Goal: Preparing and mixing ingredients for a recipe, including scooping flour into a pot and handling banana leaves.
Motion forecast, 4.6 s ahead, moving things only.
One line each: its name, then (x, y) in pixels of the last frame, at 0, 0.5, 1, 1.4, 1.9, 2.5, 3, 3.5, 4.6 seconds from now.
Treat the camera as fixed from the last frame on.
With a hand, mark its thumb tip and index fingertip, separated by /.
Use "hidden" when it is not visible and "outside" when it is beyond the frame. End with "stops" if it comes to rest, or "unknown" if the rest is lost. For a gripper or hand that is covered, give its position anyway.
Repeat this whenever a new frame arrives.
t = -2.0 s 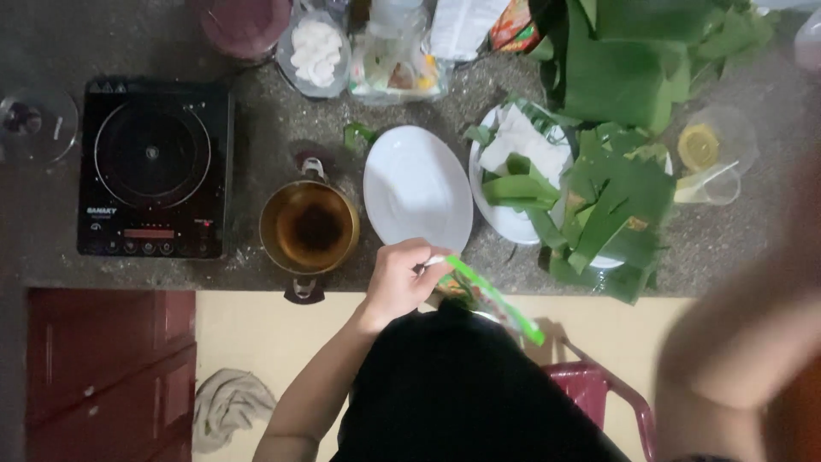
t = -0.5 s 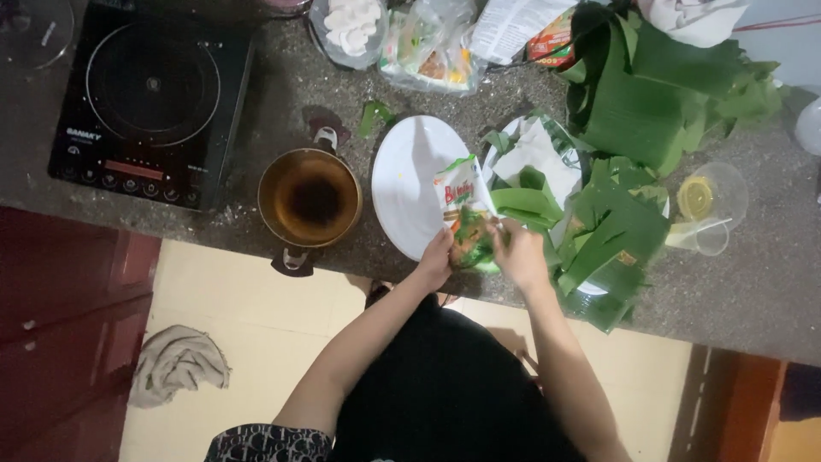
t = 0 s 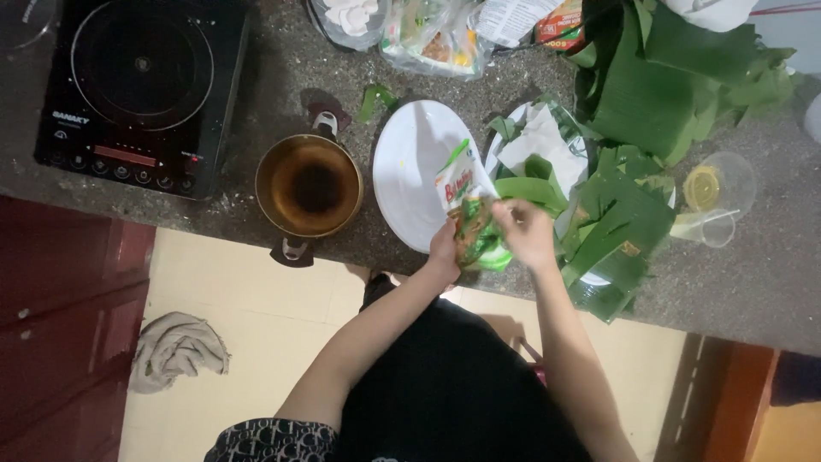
green and white flour bag: (472, 208) (474, 201) (482, 203) (486, 203) (494, 205) (490, 208) (482, 205) (491, 207) (492, 231)
left hand: (453, 213)/(454, 216) (446, 209)/(458, 214) (455, 207)/(466, 208) (459, 206)/(467, 212) (468, 210)/(477, 214) (483, 222)/(488, 223) (469, 209)/(486, 223) (469, 210)/(487, 214) (466, 219)/(471, 222)
right hand: (501, 207)/(500, 210) (479, 232)/(484, 233) (496, 227)/(498, 238) (511, 240)/(512, 245) (518, 241)/(517, 236) (512, 238)/(511, 229) (510, 243)/(509, 238) (513, 245)/(515, 245) (497, 271)/(504, 273)

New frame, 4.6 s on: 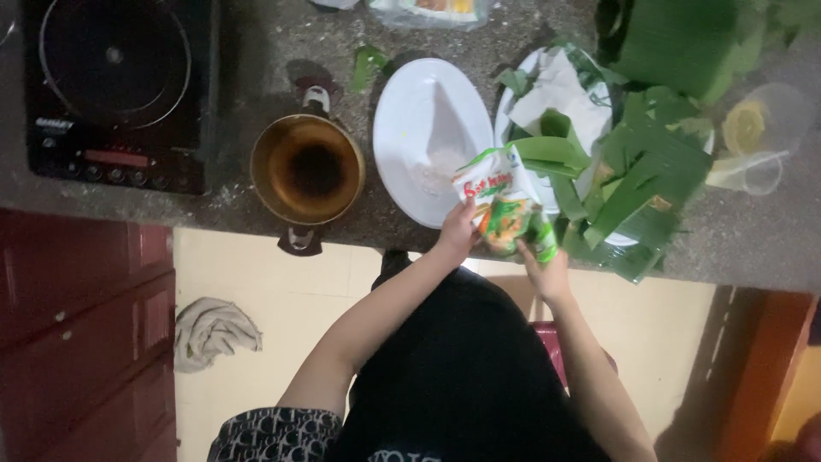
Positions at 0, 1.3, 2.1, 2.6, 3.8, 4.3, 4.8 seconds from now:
green and white flour bag: (500, 201) outside outside stops
white plastic spoon: (752, 163) (752, 163) (752, 163) (749, 157) (769, 203) hidden hidden
left hand: (471, 193)/(478, 194) outside (407, 33)/(392, 27) (514, 183)/(496, 174) (693, 283)/(693, 255) (614, 228)/(616, 222) (504, 204)/(510, 180)
right hand: (509, 244)/(517, 245) (526, 298)/(522, 299) (633, 260)/(629, 257) (749, 175)/(764, 160) (779, 237)/(769, 242) (595, 226)/(601, 225) (524, 253)/(518, 249)

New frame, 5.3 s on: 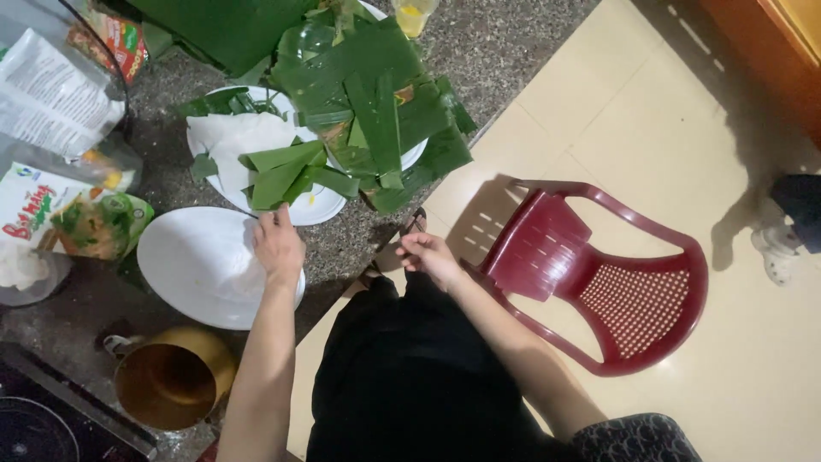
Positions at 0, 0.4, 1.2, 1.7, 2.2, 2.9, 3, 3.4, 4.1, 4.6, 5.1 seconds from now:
white plastic spoon: hidden (300, 213) (318, 241) (293, 234) (295, 335) (286, 372) (294, 358) (337, 258) (339, 196) (337, 182) (298, 149)
small clear plastic cup with yellow liquid: (413, 13) (413, 13) (413, 13) (413, 13) (413, 13) (413, 13) (413, 13) (413, 13) outside outside outside
left hand: (291, 227)/(286, 210) (296, 227)/(288, 225) (331, 242)/(317, 246) (313, 238)/(307, 247) (350, 370)/(335, 361) (316, 401)/(287, 374) (324, 389)/(295, 363) (358, 291)/(329, 281) (366, 213)/(332, 219) (365, 199)/(335, 207) (341, 180)/(306, 163)
right hand: (406, 237)/(402, 240) (421, 222)/(416, 227) (418, 217)/(414, 219) (406, 227)/(409, 219) (403, 239)/(406, 237) (383, 258)/(386, 249) (390, 253)/(391, 245) (414, 203)/(415, 199) (390, 30)/outside (404, 14)/outside (436, 46)/outside

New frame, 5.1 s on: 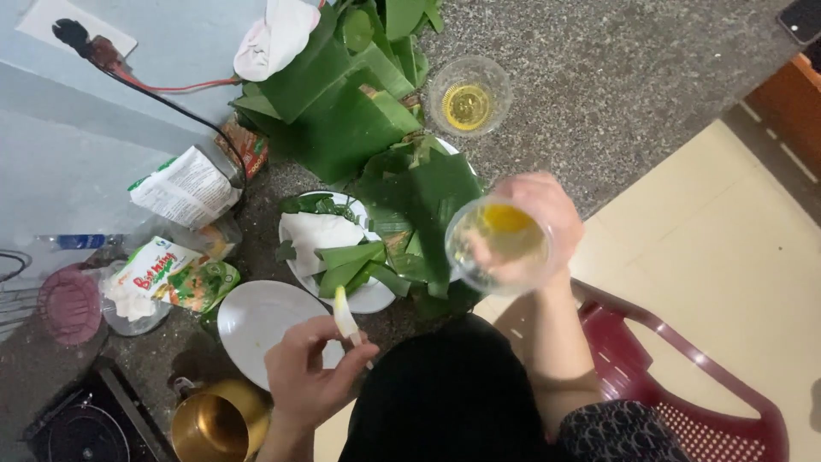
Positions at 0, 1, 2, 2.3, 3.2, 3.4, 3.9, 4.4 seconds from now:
white plastic spoon: (349, 323) (403, 316) (408, 284) (400, 286) (409, 271) (401, 290) (394, 277) (392, 268)
small clear plastic cup with yellow liquid: (502, 243) (486, 248) (467, 256) (527, 235) (462, 256) (461, 254) stops
left hand: (377, 353)/(352, 334) (372, 333)/(389, 324) (369, 301)/(386, 284) (355, 300)/(377, 289) (370, 306)/(377, 274) (352, 314)/(365, 284) (363, 325)/(376, 283) (352, 300)/(368, 275)
right hand: (472, 257)/(506, 202) (458, 282)/(499, 204) (452, 283)/(486, 216) (491, 252)/(547, 198) (446, 279)/(474, 220) (447, 286)/(469, 221) (443, 284)/(462, 220) (440, 274)/(457, 216)

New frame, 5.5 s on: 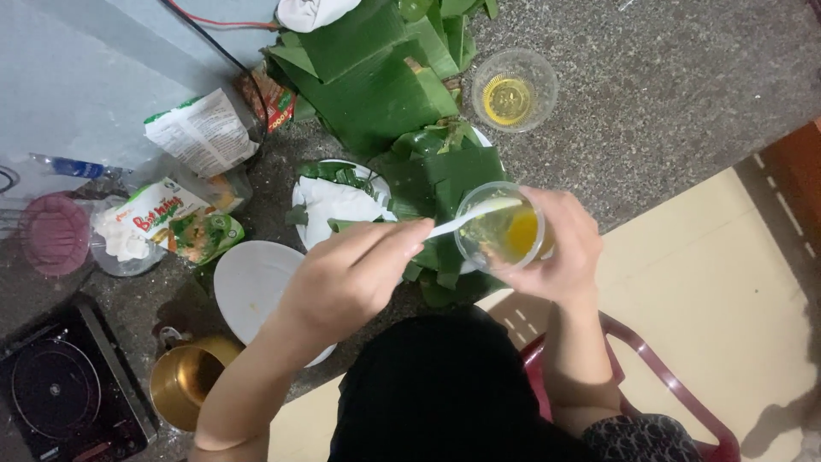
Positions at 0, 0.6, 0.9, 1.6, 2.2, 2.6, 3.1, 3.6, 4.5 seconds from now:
white plastic spoon: (462, 219) (343, 255) (211, 318) (65, 439) outside (183, 396) (233, 349) (242, 353) (234, 331)
small clear plastic cup with yellow liquid: (503, 228) (570, 170) (578, 187) (568, 190) stops
left hand: (410, 242)/(428, 229) (298, 284)/(293, 278) (188, 353)/(192, 345) outside outside (170, 415)/(173, 401) (216, 356)/(221, 356) (215, 354)/(221, 358) (215, 332)/(215, 337)
right hand: (486, 243)/(518, 192) (551, 172)/(602, 165) (560, 188)/(605, 185) (522, 251)/(556, 250) (378, 347)/(396, 340) (316, 399)/(319, 390) (391, 429)/(402, 420) (384, 435)/(399, 423) (378, 428)/(384, 441)

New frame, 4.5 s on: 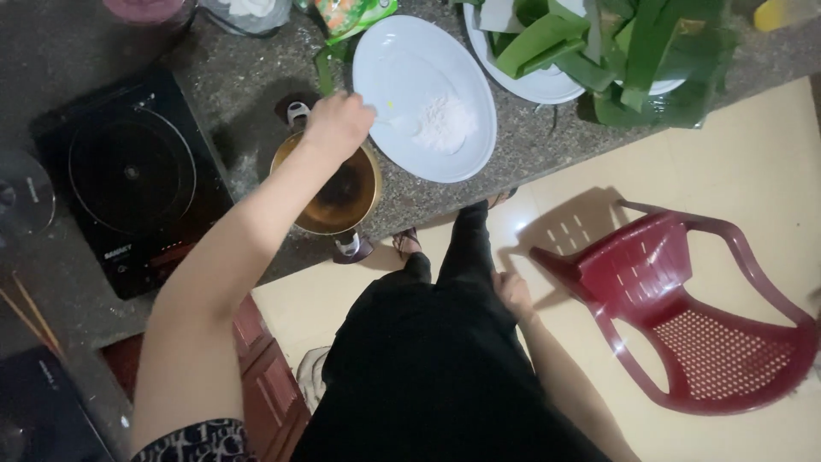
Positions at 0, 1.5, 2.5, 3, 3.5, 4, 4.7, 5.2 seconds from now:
white plastic spoon: (384, 118) (320, 175) (333, 171) (386, 121) (419, 111) (350, 103) (326, 177) (327, 167)
left hand: (363, 114)/(359, 124) (293, 179)/(298, 189) (291, 168)/(296, 178) (354, 117)/(354, 127) (366, 102)/(368, 114) (313, 137)/(310, 144) (299, 190)/(304, 193) (283, 174)/(288, 182)

